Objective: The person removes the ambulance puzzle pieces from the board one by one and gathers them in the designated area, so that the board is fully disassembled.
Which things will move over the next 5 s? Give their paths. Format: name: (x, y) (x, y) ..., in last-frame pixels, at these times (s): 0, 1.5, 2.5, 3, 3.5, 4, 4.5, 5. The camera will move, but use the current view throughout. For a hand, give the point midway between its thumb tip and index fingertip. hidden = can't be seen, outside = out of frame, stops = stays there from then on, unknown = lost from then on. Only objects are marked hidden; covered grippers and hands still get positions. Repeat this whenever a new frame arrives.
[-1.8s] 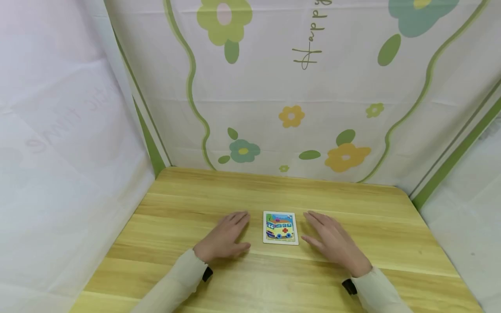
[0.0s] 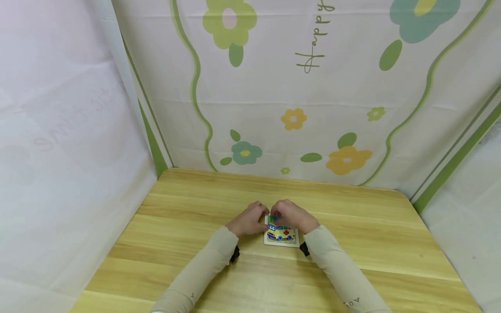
green tree puzzle piece: (272, 219) (272, 219) (273, 219) (274, 217) (308, 214) (313, 220) stops
right hand: (273, 225) (274, 222) (275, 220) (277, 214) (310, 212) (316, 217) (315, 219) (312, 215)

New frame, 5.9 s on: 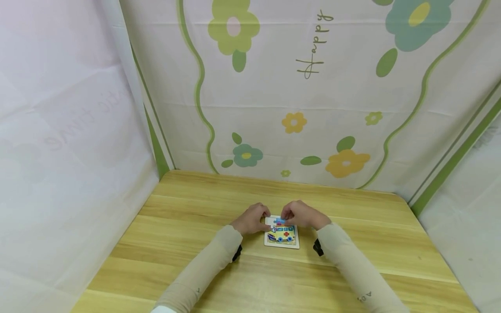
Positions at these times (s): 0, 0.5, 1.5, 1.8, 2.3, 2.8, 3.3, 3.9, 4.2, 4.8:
blue and red siren puzzle piece: (280, 222) (280, 222) (281, 222) (281, 222) (280, 221) (280, 220) (298, 217) (331, 219) (332, 223) (332, 224)
right hand: (284, 224) (284, 226) (285, 225) (285, 225) (284, 221) (284, 219) (302, 215) (334, 217) (337, 221) (336, 224)

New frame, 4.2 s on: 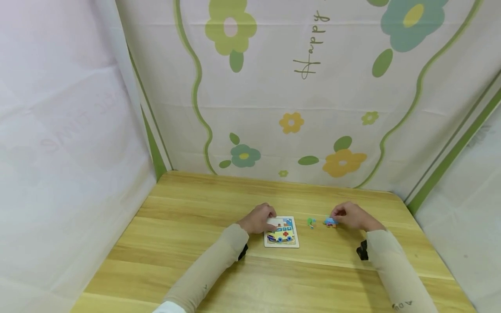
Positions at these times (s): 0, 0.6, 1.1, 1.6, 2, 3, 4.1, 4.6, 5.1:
blue sky corner puzzle piece: (288, 223) (288, 223) (288, 223) (288, 223) (289, 223) (288, 223) (288, 222) (295, 219) (320, 220)
right hand: (335, 221) (334, 223) (318, 221) (294, 223) (292, 225) (291, 227) (291, 220) (299, 216) (325, 217)

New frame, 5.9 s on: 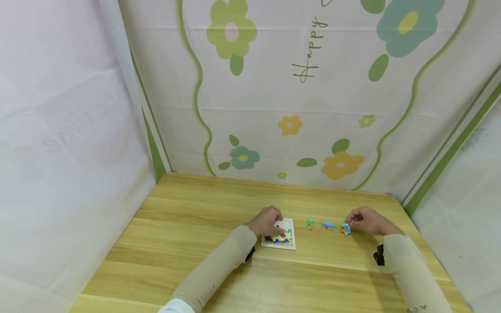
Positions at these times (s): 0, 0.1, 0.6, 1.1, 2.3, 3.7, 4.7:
left hand: (284, 229) (284, 229) (284, 229) (284, 229) (266, 231) (269, 236) (270, 236)
right hand: (351, 227) (351, 226) (349, 227) (350, 226) (276, 227) (274, 233) (278, 229)

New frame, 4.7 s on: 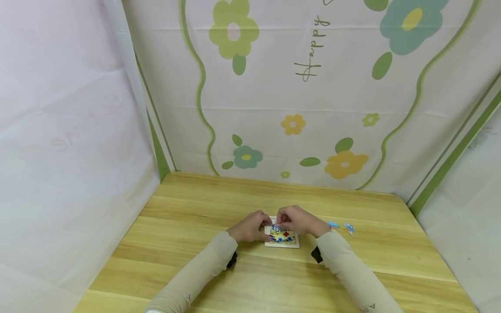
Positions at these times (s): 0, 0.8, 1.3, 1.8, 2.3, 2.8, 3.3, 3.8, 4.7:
ambulance windshield puzzle piece: (276, 230) (316, 233) stops
right hand: (280, 228) (322, 232) (320, 234) (320, 235) (305, 229) (282, 228) stops

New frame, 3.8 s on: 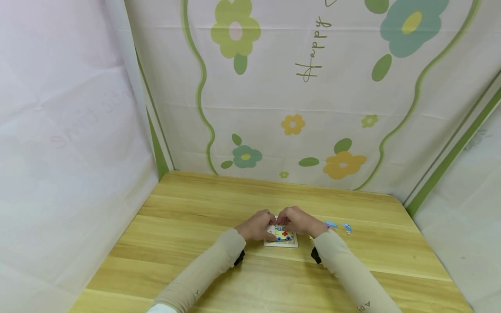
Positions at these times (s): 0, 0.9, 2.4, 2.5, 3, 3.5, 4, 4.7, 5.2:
ambulance side window puzzle piece: (279, 229) (283, 230) (333, 241) (334, 240) (333, 240) (333, 241) hidden hidden hidden
left hand: (278, 235) (278, 235) (278, 235) (278, 235) (277, 235) (278, 235) (278, 235) (288, 238) (288, 237)
right hand: (280, 228) (283, 225) (335, 235) (335, 235) (334, 234) (313, 231) (292, 233) (292, 235) (292, 231)

